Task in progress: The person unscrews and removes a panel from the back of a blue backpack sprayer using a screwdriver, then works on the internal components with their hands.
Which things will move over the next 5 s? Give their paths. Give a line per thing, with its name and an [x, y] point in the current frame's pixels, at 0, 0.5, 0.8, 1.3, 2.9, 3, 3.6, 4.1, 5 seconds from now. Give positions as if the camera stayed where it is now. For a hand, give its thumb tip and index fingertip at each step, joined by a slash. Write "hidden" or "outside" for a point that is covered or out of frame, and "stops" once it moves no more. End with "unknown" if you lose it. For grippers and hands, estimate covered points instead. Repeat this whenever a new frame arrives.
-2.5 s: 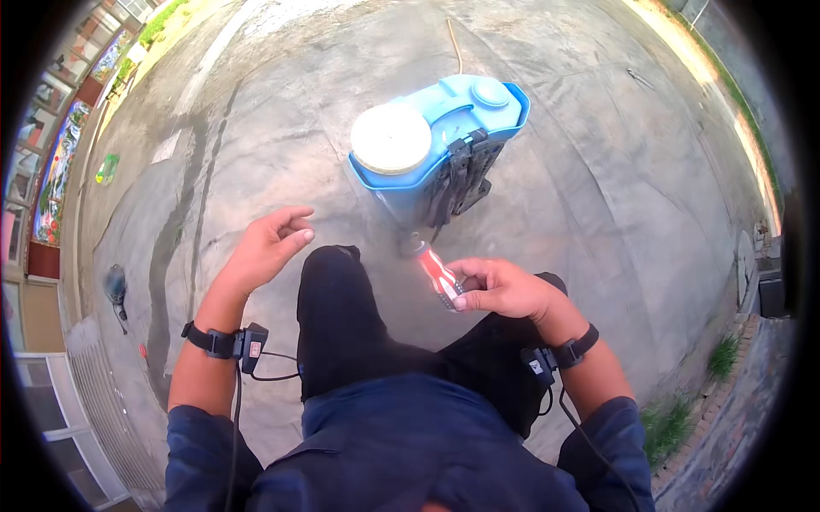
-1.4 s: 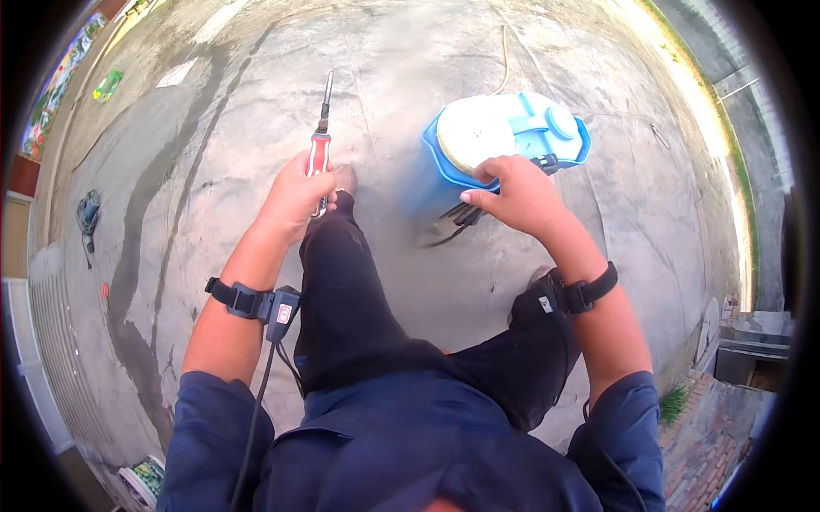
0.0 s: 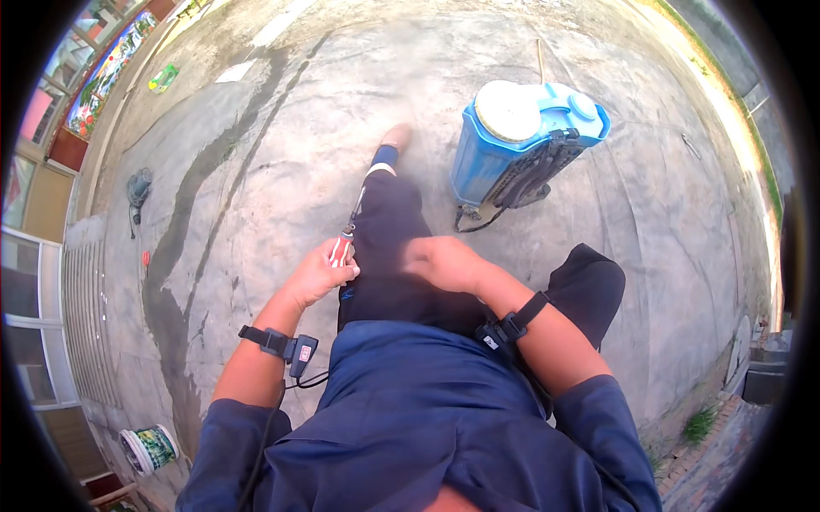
red and white flag-patterned screwdriver: [343, 243] [376, 127] [415, 124] [422, 117] [443, 103] [442, 104] [449, 107] stops
left hand: [358, 271]/[352, 260] [390, 160]/[380, 153] [425, 157]/[417, 150] [432, 147]/[426, 141] [462, 122]/[453, 123] [461, 121]/[453, 122] [468, 122]/[459, 123] stops
right hand: [408, 271]/[411, 267] [548, 226]/[555, 225] [590, 309]/[603, 320] [595, 309]/[605, 319] [500, 141]/[478, 91] [501, 143]/[478, 93] [504, 150]/[484, 95] [489, 148]/[504, 97] [528, 119]/[536, 116]

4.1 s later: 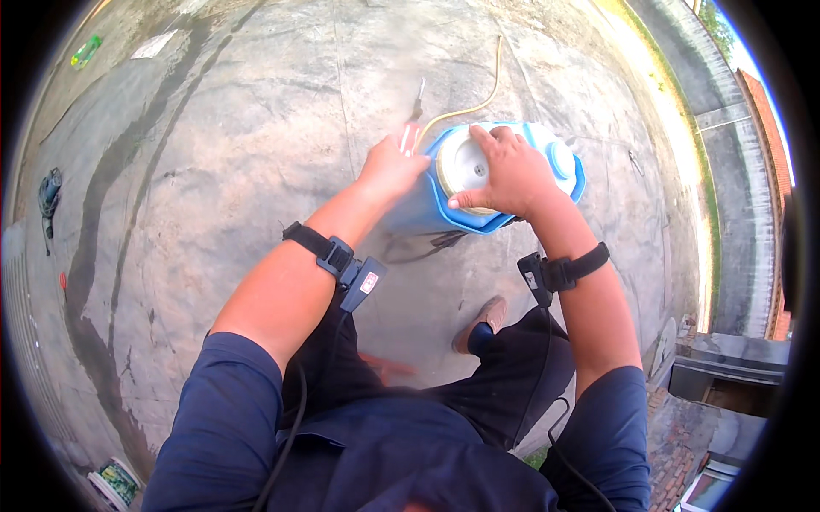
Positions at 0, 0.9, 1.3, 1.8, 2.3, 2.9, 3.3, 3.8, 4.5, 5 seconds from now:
right hand: [453, 206]/[480, 133] [502, 162]/[510, 156] [485, 143]/[486, 132] [505, 184]/[516, 183] [499, 162]/[510, 161] [497, 152]/[503, 149] [490, 149]/[501, 140] [496, 152]/[507, 154] [497, 152]/[507, 152] [497, 159]/[511, 161]

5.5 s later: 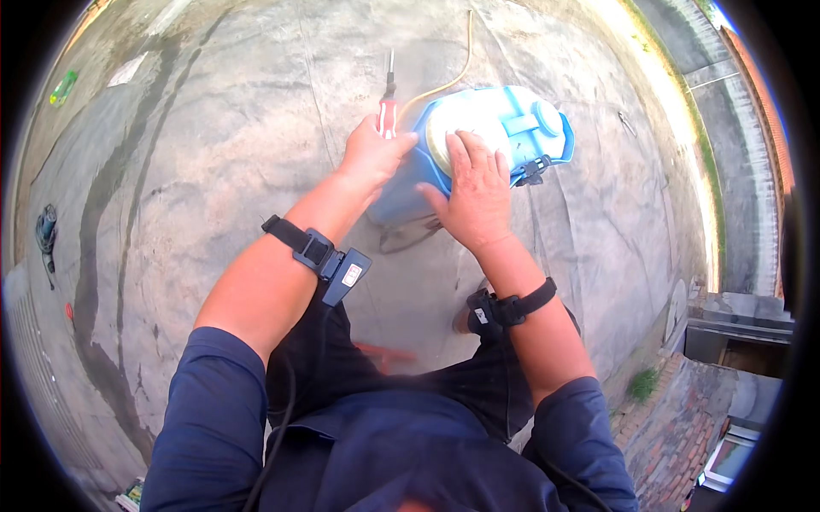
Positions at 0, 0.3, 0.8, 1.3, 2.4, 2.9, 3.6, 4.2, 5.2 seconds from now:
red and white flag-patterned screwdriver: [388, 113] [411, 112] [385, 130] [414, 165] [346, 70] [407, 36] [584, 149] [438, 129] [455, 96]
blue backpack sprayer: [468, 154] [475, 161] [518, 174] [534, 189] [457, 166] [472, 159] [556, 174] [550, 185] [546, 183]
round white tank lid: [466, 136] [520, 127] [612, 168] [635, 202] hidden hidden hidden hidden hidden
left hand: [414, 135]/[398, 130] [439, 137]/[424, 129] [398, 155]/[387, 152] [430, 183]/[422, 180] [364, 93]/[355, 90] [434, 62]/[419, 57] [616, 135]/[612, 130] [457, 155]/[446, 142] [478, 127]/[460, 109]
right hand: [426, 188]/[449, 140] [499, 170]/[525, 137] [607, 189]/[616, 177] [634, 219]/[632, 212] [566, 178]/[552, 181] [560, 176]/[568, 184] [592, 160]/[604, 141] [632, 204]/[624, 197] [614, 212]/[607, 205]

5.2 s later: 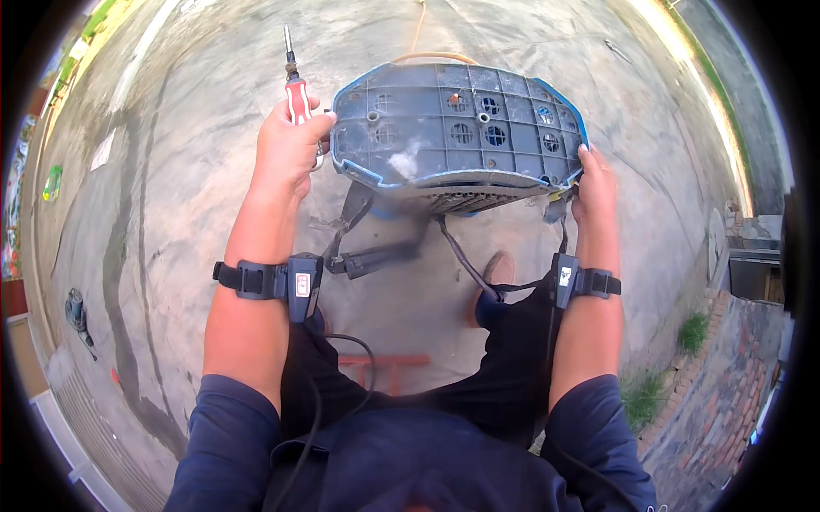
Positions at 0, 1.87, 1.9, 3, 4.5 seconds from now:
red and white flag-patterned screwdriver: [297, 97] [303, 57] [302, 57] [322, 55] [319, 51]
left hand: [332, 116]/[316, 104] [302, 40]/[274, 4] [305, 44]/[278, 9] [327, 52]/[338, 28] [311, 32]/outside

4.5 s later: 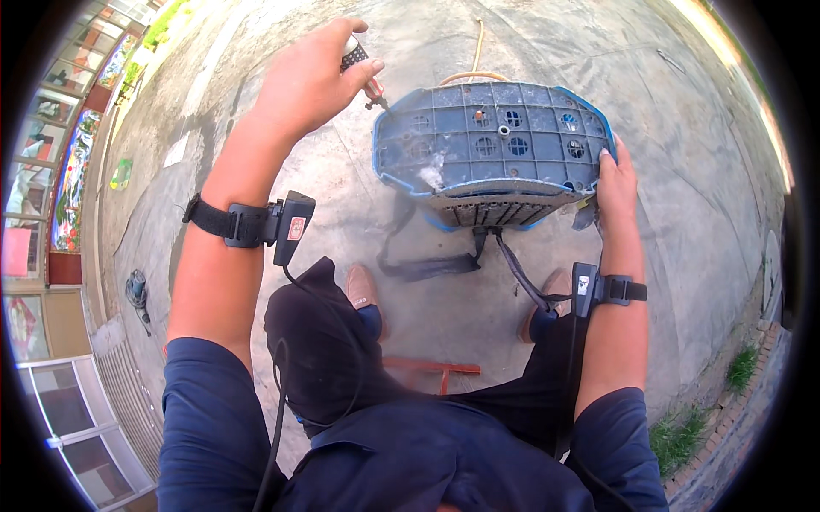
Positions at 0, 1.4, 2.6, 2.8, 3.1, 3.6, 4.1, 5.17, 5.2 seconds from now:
red and white flag-patterned screwdriver: [365, 74] [373, 81] [363, 77] [362, 75] [362, 73] [364, 75] [362, 74] [553, 109] [557, 109]
left hand: [356, 59]/[354, 25] [371, 64]/[370, 33] [369, 64]/[368, 36] [360, 63]/[354, 33] [362, 60]/[355, 30] [362, 62]/[349, 38] [373, 54]/[348, 39] [375, 107]/[378, 103] [376, 111]/[380, 109]
right hand: [605, 153]/[606, 134] [613, 140]/[632, 127] [590, 140]/[613, 115] [590, 140]/[613, 115] unknown

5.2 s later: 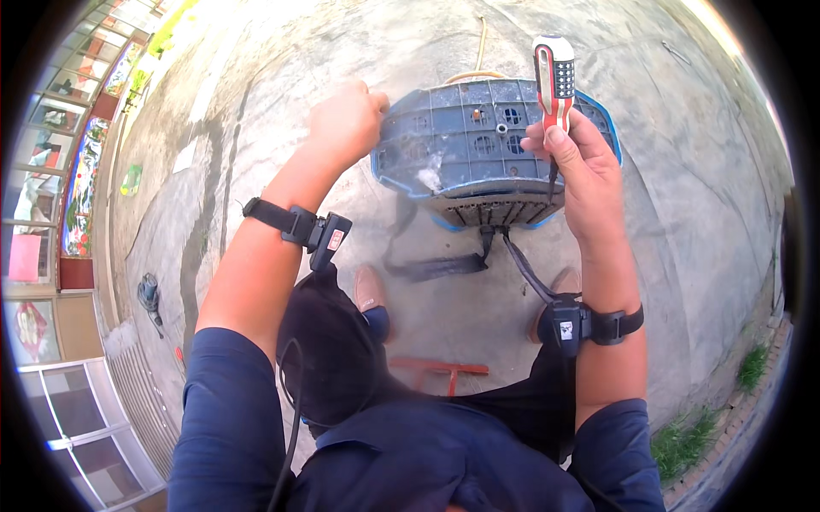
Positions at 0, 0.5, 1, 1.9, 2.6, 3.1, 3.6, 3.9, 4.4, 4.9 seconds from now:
red and white flag-patterned screwdriver: [556, 105] [562, 105] [562, 108] hidden [533, 129] [484, 150] [436, 44] [438, 39] [438, 41] [438, 51]
left hand: [377, 113]/[381, 111] [386, 119]/[383, 119] [387, 120]/[379, 119] [381, 120]/[384, 120] [496, 148]/[493, 134] [505, 99]/[484, 78] [435, 21]/outside [434, 20]/outside [439, 25]/outside [444, 43]/[434, 12]

